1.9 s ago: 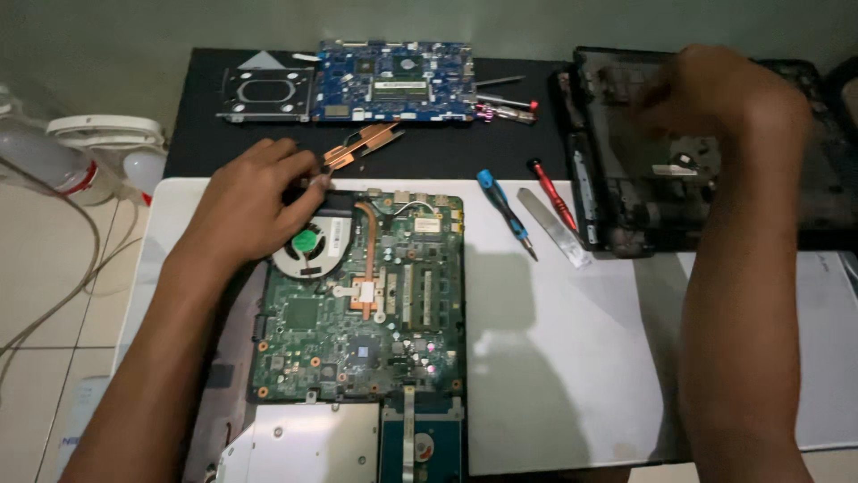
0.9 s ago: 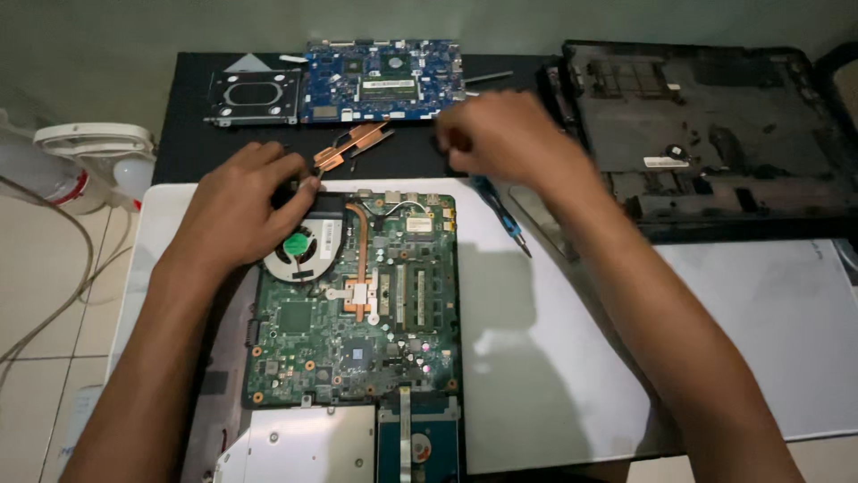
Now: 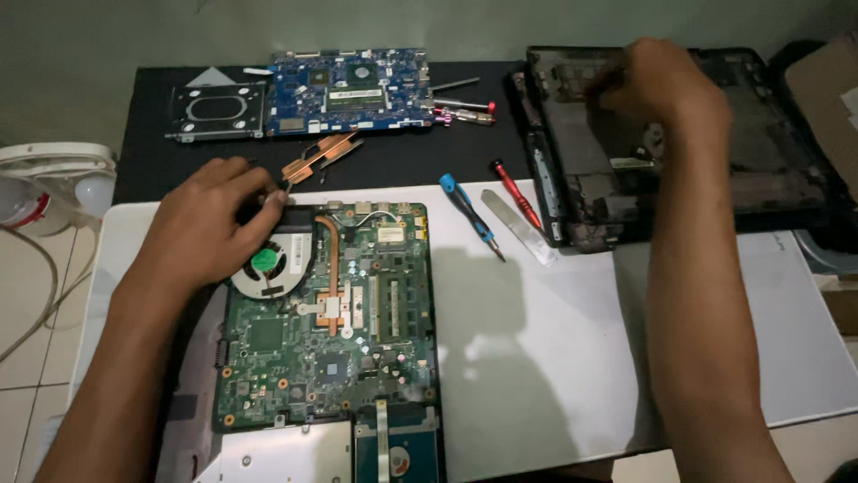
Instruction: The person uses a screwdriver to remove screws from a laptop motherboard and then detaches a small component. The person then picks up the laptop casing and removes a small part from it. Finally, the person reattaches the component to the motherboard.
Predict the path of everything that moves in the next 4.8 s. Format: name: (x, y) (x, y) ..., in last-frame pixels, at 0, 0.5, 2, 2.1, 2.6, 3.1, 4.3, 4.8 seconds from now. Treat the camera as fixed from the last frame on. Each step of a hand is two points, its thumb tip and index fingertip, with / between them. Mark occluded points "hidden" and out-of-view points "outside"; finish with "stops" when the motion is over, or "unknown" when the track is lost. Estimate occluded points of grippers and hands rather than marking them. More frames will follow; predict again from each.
left hand: (279, 200)/(269, 201) (280, 197)/(271, 195) (279, 196)/(268, 195) (278, 196)/(268, 194) (278, 209)/(275, 203) (459, 185)/(442, 184) (581, 103)/(581, 98) (553, 110)/(560, 105)
right hand: (610, 101)/(615, 89) (611, 99)/(599, 91) (591, 106)/(595, 93) (592, 106)/(598, 95) (593, 107)/(609, 105) (594, 95)/(595, 99) (685, 107)/(675, 109) (667, 85)/(656, 83)

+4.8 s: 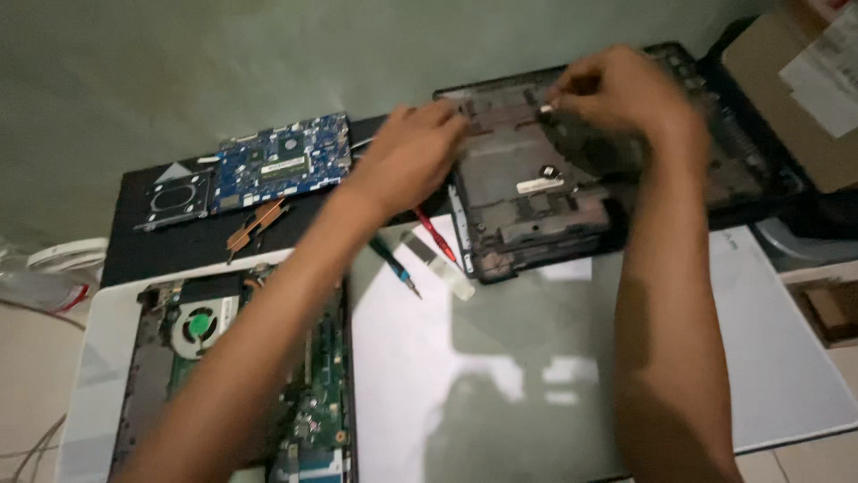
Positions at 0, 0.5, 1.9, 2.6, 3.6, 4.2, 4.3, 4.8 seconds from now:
open laptop with green motherboard: (255, 400) (255, 400) (255, 400) (255, 400) (255, 400) (255, 400) (255, 400) (258, 420)
small black coin battery: (548, 172) (548, 172) (548, 172) (548, 172) (336, 196) (295, 264) (298, 266) hidden
left hand: (450, 148)/(457, 143) (330, 221)/(333, 214) (527, 179)/(535, 162) (318, 223)/(318, 212) (305, 211)/(322, 204) (267, 277)/(286, 267) (260, 282)/(280, 272) (114, 319)/(145, 325)
right hand: (556, 105)/(551, 103) (518, 126)/(516, 122) (528, 76)/(527, 78) (350, 208)/(358, 205) (343, 204)/(342, 197) (302, 271)/(297, 273) (309, 270)/(302, 273) (296, 301)/(290, 263)

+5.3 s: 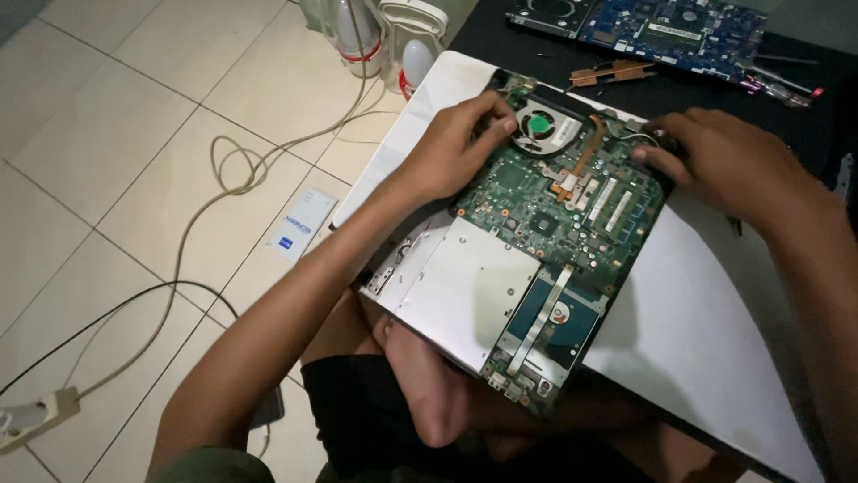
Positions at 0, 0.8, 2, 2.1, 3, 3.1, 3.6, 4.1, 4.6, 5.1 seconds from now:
open laptop with green motherboard: (526, 219) (538, 234) (538, 234) (538, 234) (538, 234) (538, 234) (538, 227) (566, 253) (570, 239) (578, 235)
left hand: (513, 122)/(514, 129) (577, 173)/(575, 158) (528, 163)/(540, 147) (531, 162)/(541, 148) (576, 166)/(580, 147) (542, 169)/(543, 137) (470, 193)/(454, 178) (472, 300)/(457, 226) (568, 423)/(573, 353) (621, 135)/(627, 131)
right hand: (639, 157)/(655, 132) (591, 148)/(573, 143) (630, 163)/(617, 148) (616, 181)/(599, 162) (591, 174)/(588, 170) (615, 154)/(616, 151) (697, 183)/(707, 174) (599, 121)/(605, 126) (509, 103)/(503, 107) (623, 188)/(620, 188)

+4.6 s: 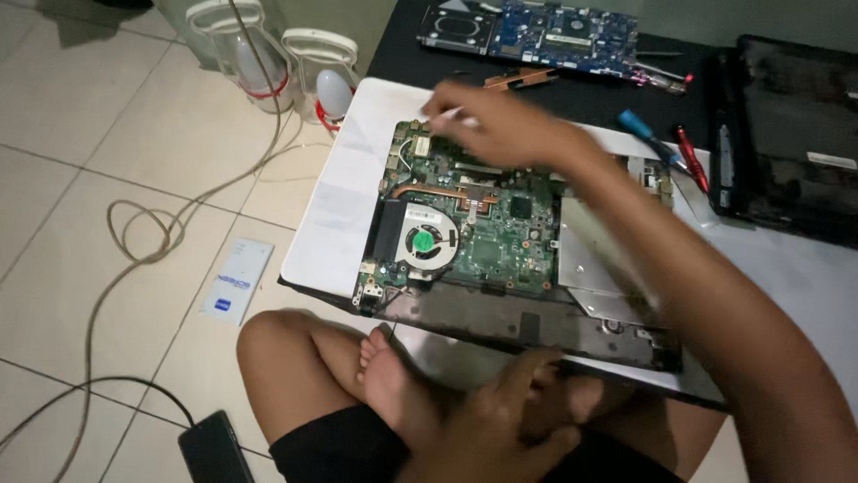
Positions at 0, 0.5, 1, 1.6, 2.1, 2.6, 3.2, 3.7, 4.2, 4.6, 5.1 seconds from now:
small black coin battery: hidden hidden hidden hidden hidden hidden hidden (555, 189) (558, 184) (576, 137) (574, 137)
left hand: (573, 426)/(558, 353) (549, 137)/(553, 133) (529, 152)/(530, 143) (531, 155)/(542, 134) (529, 153)/(542, 132) (531, 154)/(545, 131) (531, 154)/(548, 127) (528, 152)/(544, 130) (532, 150)/(550, 129) (577, 150)/(572, 133) (566, 141)/(571, 128)
right hand: (442, 122)/(436, 126) (562, 186)/(558, 186) (557, 202)/(554, 200) (562, 211)/(561, 210) (562, 213)/(558, 206) (559, 213)/(556, 210) (564, 206)/(555, 203) (566, 196)/(556, 196) (568, 187)/(565, 185) (584, 139)/(584, 138) (583, 143)/(575, 145)

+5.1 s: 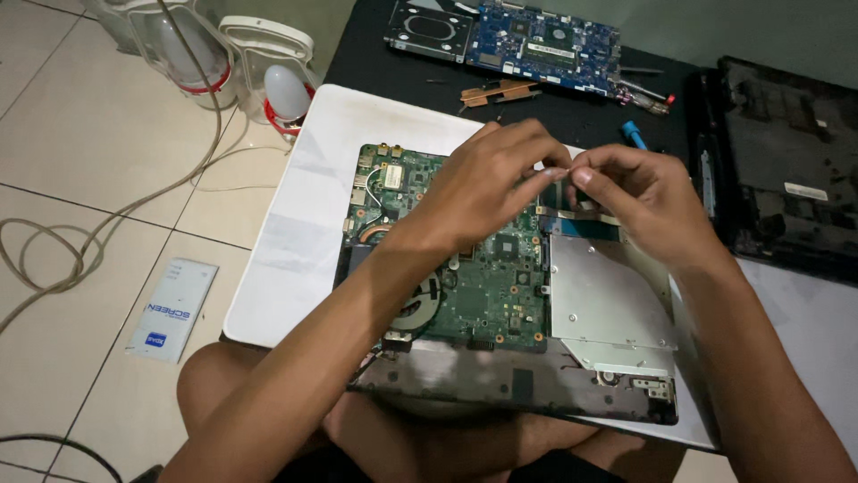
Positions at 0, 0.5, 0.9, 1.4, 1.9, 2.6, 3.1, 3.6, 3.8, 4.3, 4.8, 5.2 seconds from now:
small black coin battery: (567, 173) (572, 193) hidden hidden hidden hidden hidden hidden hidden (545, 240) (546, 243) hidden
left hand: (560, 179)/(566, 164) (567, 191)/(580, 187) (523, 163)/(534, 139) (523, 169)/(533, 148) (515, 169)/(527, 153) (511, 170)/(531, 154) (526, 165)/(541, 143) (527, 191)/(527, 190) (537, 212)/(534, 205) (531, 215)/(528, 209) stops
right hand: (576, 179)/(567, 180) (581, 192)/(569, 198) (555, 247)/(558, 240) (554, 261)/(551, 248) (557, 247)/(572, 247) (564, 242)/(583, 247) (576, 236)/(570, 242) (557, 253)/(554, 241) (566, 253)/(557, 236) (561, 248)/(550, 237) (558, 255)/(552, 239) (566, 238)/(566, 230)

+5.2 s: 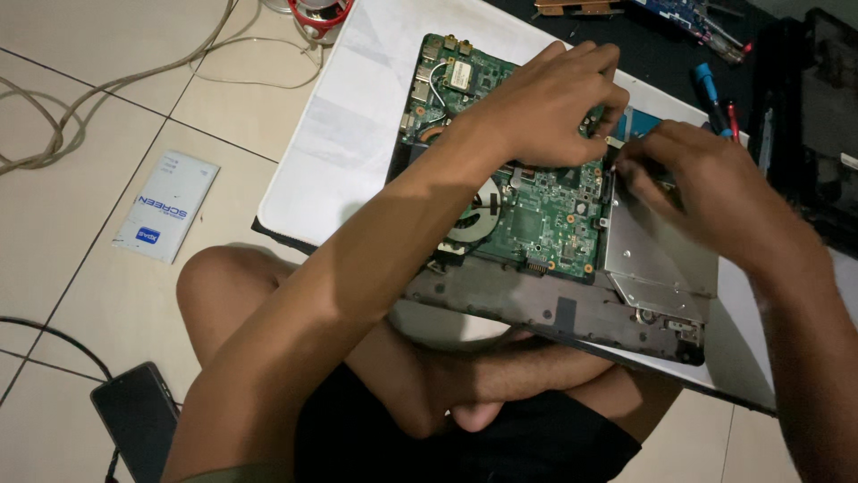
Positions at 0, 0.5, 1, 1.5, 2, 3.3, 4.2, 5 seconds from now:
left hand: (597, 144)/(594, 136) (597, 142)/(592, 134) (593, 144)/(591, 136) (595, 143)/(593, 134) (597, 143)/(592, 134) (649, 150)/(643, 139) (609, 107)/(610, 106) (597, 117)/(599, 114)
right hand: (627, 173)/(627, 165) (626, 188)/(621, 173) (619, 191)/(617, 176) (620, 186)/(620, 174) (618, 195)/(627, 176) (660, 148)/(658, 149) (631, 179)/(638, 177) (607, 193)/(610, 183)

